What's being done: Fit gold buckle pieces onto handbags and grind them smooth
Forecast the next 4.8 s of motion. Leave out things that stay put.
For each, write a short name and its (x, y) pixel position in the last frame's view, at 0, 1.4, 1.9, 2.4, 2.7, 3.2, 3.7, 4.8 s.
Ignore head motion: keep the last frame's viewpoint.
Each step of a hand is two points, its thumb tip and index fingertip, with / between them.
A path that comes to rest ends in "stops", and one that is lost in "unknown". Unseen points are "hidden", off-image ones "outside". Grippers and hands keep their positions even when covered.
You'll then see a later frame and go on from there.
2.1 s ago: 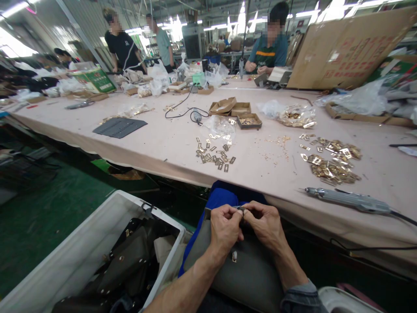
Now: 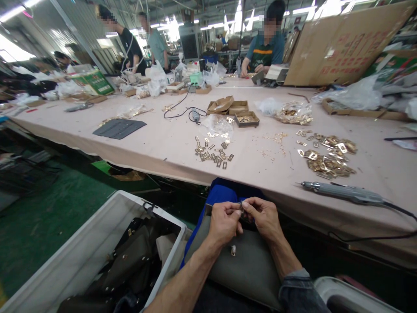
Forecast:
olive green handbag: (241, 264) (237, 244) (233, 252) (238, 247) (239, 249) (238, 253) stops
gold buckle plate: (231, 157) hidden (229, 158) (234, 168) (237, 170) (239, 199) (238, 203) (238, 206)
left hand: (243, 210)/(245, 211) (239, 199)/(240, 207) (237, 200)/(241, 206) (237, 201)/(243, 207) (238, 201)/(243, 207) (243, 200)/(248, 206) (243, 203)/(248, 209) (241, 205)/(247, 207)
right hand: (243, 203)/(243, 208) (222, 164)/(225, 164) (234, 163)/(231, 163) (236, 169)/(234, 166) (236, 172)/(236, 171) (240, 194)/(240, 192) (240, 196)/(240, 196) (241, 203)/(237, 199)

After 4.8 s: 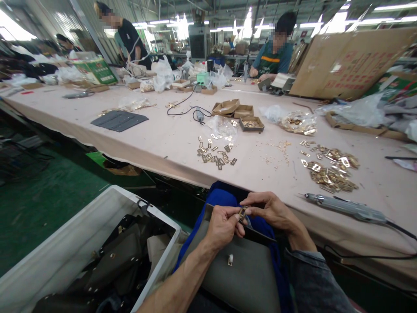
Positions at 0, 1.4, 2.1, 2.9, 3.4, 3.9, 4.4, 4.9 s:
olive green handbag: (237, 265) (246, 251) (248, 246) (252, 232) stops
gold buckle plate: (242, 214) (243, 210) (244, 209) (245, 206) stops
gray corded electric rotary tool: (345, 208) (346, 203) (347, 196) (331, 168) (325, 171) stops
left hand: (244, 213)/(250, 216) (246, 212)/(246, 213) (249, 213)/(247, 215) (248, 208)/(246, 212) stops
right hand: (246, 211)/(240, 207) (331, 193)/(383, 208) (338, 182)/(347, 188) (343, 151)/(339, 162) (336, 157)/(333, 168) unknown

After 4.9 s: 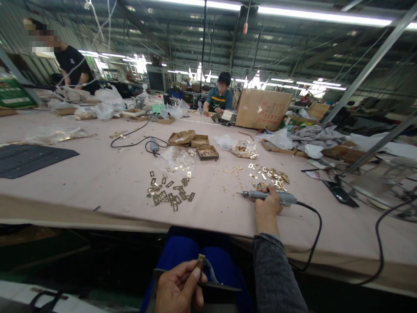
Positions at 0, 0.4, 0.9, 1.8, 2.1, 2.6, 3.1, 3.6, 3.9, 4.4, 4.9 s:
olive green handbag: (213, 300) (210, 301) outside outside outside outside (214, 310) (213, 300) stops
gold buckle plate: (201, 261) (199, 260) (203, 262) (202, 267) (203, 268) (204, 269) (202, 268) (203, 263) stops
gray corded electric rotary tool: (270, 197) (270, 197) (278, 230) (247, 255) (231, 287) (253, 269) (276, 195) (263, 188) stops
left hand: (204, 266)/(205, 267) (203, 266)/(204, 267) (204, 265)/(207, 271) (204, 271)/(208, 278) (208, 283)/(206, 304) (208, 275)/(210, 282) (205, 272)/(208, 273) (206, 268)/(207, 271) stops
right hand: (272, 182)/(275, 192) (272, 183)/(276, 192) (267, 211)/(274, 214) (219, 243)/(225, 244) (195, 302)/(200, 297) (226, 259)/(231, 256) (272, 179)/(277, 185) (262, 172)/(267, 182) stops

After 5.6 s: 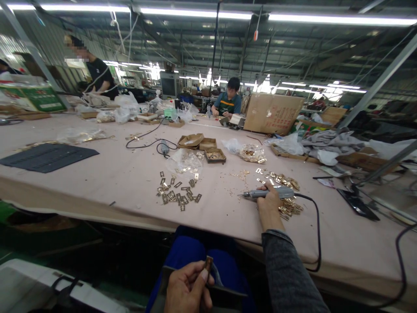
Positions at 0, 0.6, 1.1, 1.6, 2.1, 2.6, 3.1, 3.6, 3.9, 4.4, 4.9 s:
olive green handbag: (219, 301) (219, 302) (215, 303) outside outside outside outside stops
gray corded electric rotary tool: (269, 193) (269, 194) (272, 197) (256, 241) (253, 244) (253, 245) (254, 247) (254, 248) (254, 250) (256, 259) (253, 276)
left hand: (210, 269)/(212, 270) (210, 269)/(212, 269) (212, 265)/(214, 270) (209, 266)/(213, 262) (208, 266)/(213, 262) (211, 270)/(214, 265) (211, 269)/(215, 266) (211, 270)/(214, 266) (210, 271)/(215, 267) (211, 269)/(215, 270) (209, 275)/(214, 276)

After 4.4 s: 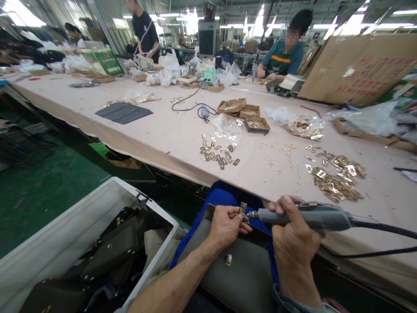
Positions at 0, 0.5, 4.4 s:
gray corded electric rotary tool: (301, 217) (296, 227) (334, 203)
left hand: (248, 214)/(250, 216) (246, 217)/(249, 219) (247, 237)/(250, 237)
right hand: (283, 198)/(293, 203) (265, 207)/(272, 208) (385, 238)/(380, 248)

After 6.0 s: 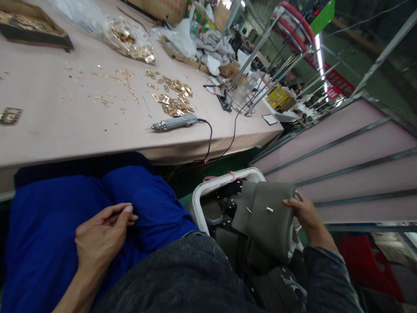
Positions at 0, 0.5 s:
olive green handbag: (268, 217) (193, 206)
left hand: (134, 206)/(131, 204) (78, 237)/(100, 205)
right hand: (285, 201)/(285, 193) (228, 186)/(223, 167)

